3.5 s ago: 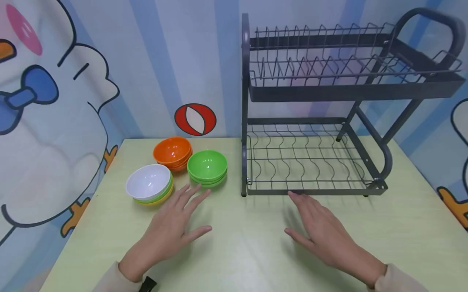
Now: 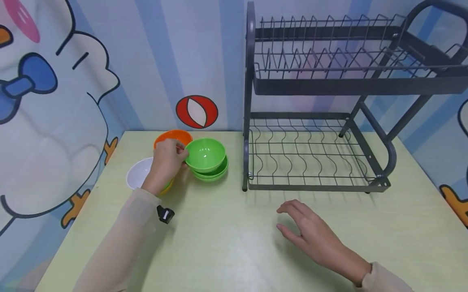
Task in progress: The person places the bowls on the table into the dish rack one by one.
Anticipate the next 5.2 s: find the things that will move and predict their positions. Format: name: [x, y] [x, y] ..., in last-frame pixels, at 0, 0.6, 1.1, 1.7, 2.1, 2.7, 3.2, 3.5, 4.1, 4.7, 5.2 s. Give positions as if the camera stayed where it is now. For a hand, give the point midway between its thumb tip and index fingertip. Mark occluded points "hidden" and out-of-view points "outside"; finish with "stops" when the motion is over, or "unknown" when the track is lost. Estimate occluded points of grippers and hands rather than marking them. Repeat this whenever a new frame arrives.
green plastic bowl: [205, 155] [205, 155] [211, 159] [229, 168] [244, 179] [252, 184] [259, 184] [269, 180] [291, 174] [299, 163] [304, 146]
left hand: [189, 151] [189, 150] [195, 153] [211, 158] [226, 164] [234, 168] [241, 164] [238, 152] [246, 147] stops
right hand: [273, 212] [272, 209] [268, 201] [259, 188] [257, 171] [262, 167] [269, 165] [280, 161] [300, 157] [310, 148] [314, 131]

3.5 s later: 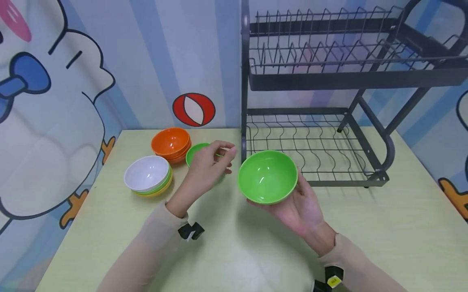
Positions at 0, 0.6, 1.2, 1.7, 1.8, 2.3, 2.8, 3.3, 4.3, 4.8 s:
green plastic bowl: [268, 177] [289, 170] [297, 160] [301, 141] [301, 137] [288, 125] [279, 124] [276, 120] [268, 123] [268, 125]
left hand: [235, 149] [243, 145] [246, 147] [245, 148] [245, 148] [245, 148] [245, 149] stops
right hand: [278, 158] [298, 153] [307, 144] [311, 127] [309, 124] [290, 114] [276, 112] [270, 112] [259, 119] [258, 123]

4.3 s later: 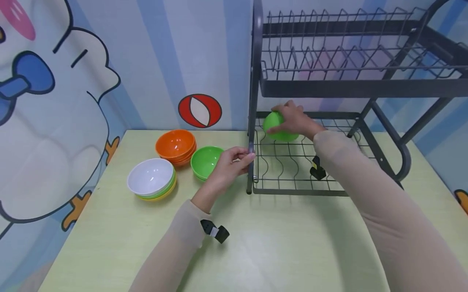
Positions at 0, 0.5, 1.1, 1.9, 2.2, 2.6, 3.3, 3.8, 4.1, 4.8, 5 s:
left hand: [252, 154] [252, 156] [252, 156] [253, 155] [252, 155] [251, 154] [236, 150] [216, 151] [204, 153] [198, 160] [197, 163]
right hand: [267, 122] [266, 125] [266, 127] [266, 120] [267, 121] [269, 122] [272, 131] [275, 140] [278, 147] [291, 165] [293, 172]

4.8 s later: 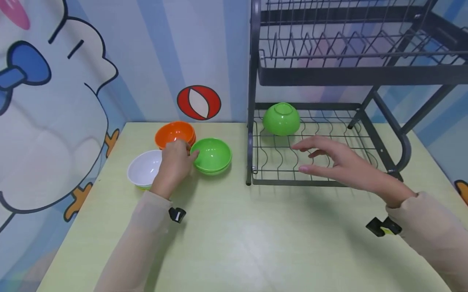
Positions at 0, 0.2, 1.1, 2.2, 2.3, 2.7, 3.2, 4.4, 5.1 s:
green plastic bowl: [211, 155] [211, 155] [209, 149] [229, 165] [233, 168] [246, 175] [248, 179] [271, 173] [298, 157]
left hand: [198, 153] [198, 155] [194, 147] [210, 152] [213, 153] [224, 158] [228, 162] [244, 144] [250, 146]
right hand: [291, 157] [293, 164] [294, 174] [267, 176] [262, 176] [256, 164] [259, 160] [279, 153] [306, 139]

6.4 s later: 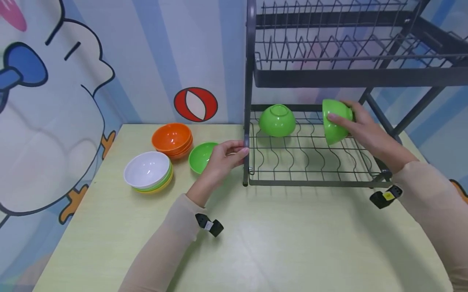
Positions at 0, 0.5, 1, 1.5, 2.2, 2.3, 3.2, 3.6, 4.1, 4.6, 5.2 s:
green plastic bowl: [336, 121] [331, 120] [329, 117] [328, 118] [325, 120] [325, 120] [324, 120] [324, 120] [328, 120] stops
left hand: [247, 147] [246, 147] [247, 148] [247, 147] [247, 147] [247, 148] [247, 148] [247, 148] [247, 148] [246, 147] [235, 146]
right hand: [326, 110] [319, 111] [316, 111] [312, 115] [309, 117] [309, 118] [308, 118] [307, 118] [307, 109] [308, 107] [308, 118]

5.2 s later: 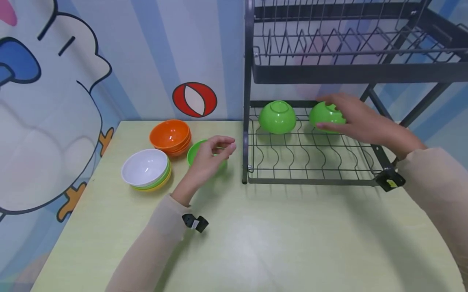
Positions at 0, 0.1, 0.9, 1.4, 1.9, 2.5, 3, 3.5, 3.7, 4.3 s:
green plastic bowl: [198, 152] [198, 152] [198, 152] [211, 158] [211, 158] [210, 159] [209, 161] [208, 164] [210, 166] [218, 178]
left hand: [234, 143] [231, 144] [209, 149] [198, 148] [192, 155] [192, 158] [190, 157] [190, 160] [190, 160] [198, 169]
right hand: [308, 115] [309, 118] [306, 151] [290, 188] [284, 202] [279, 209] [273, 210] [258, 195] [250, 188] [239, 176]

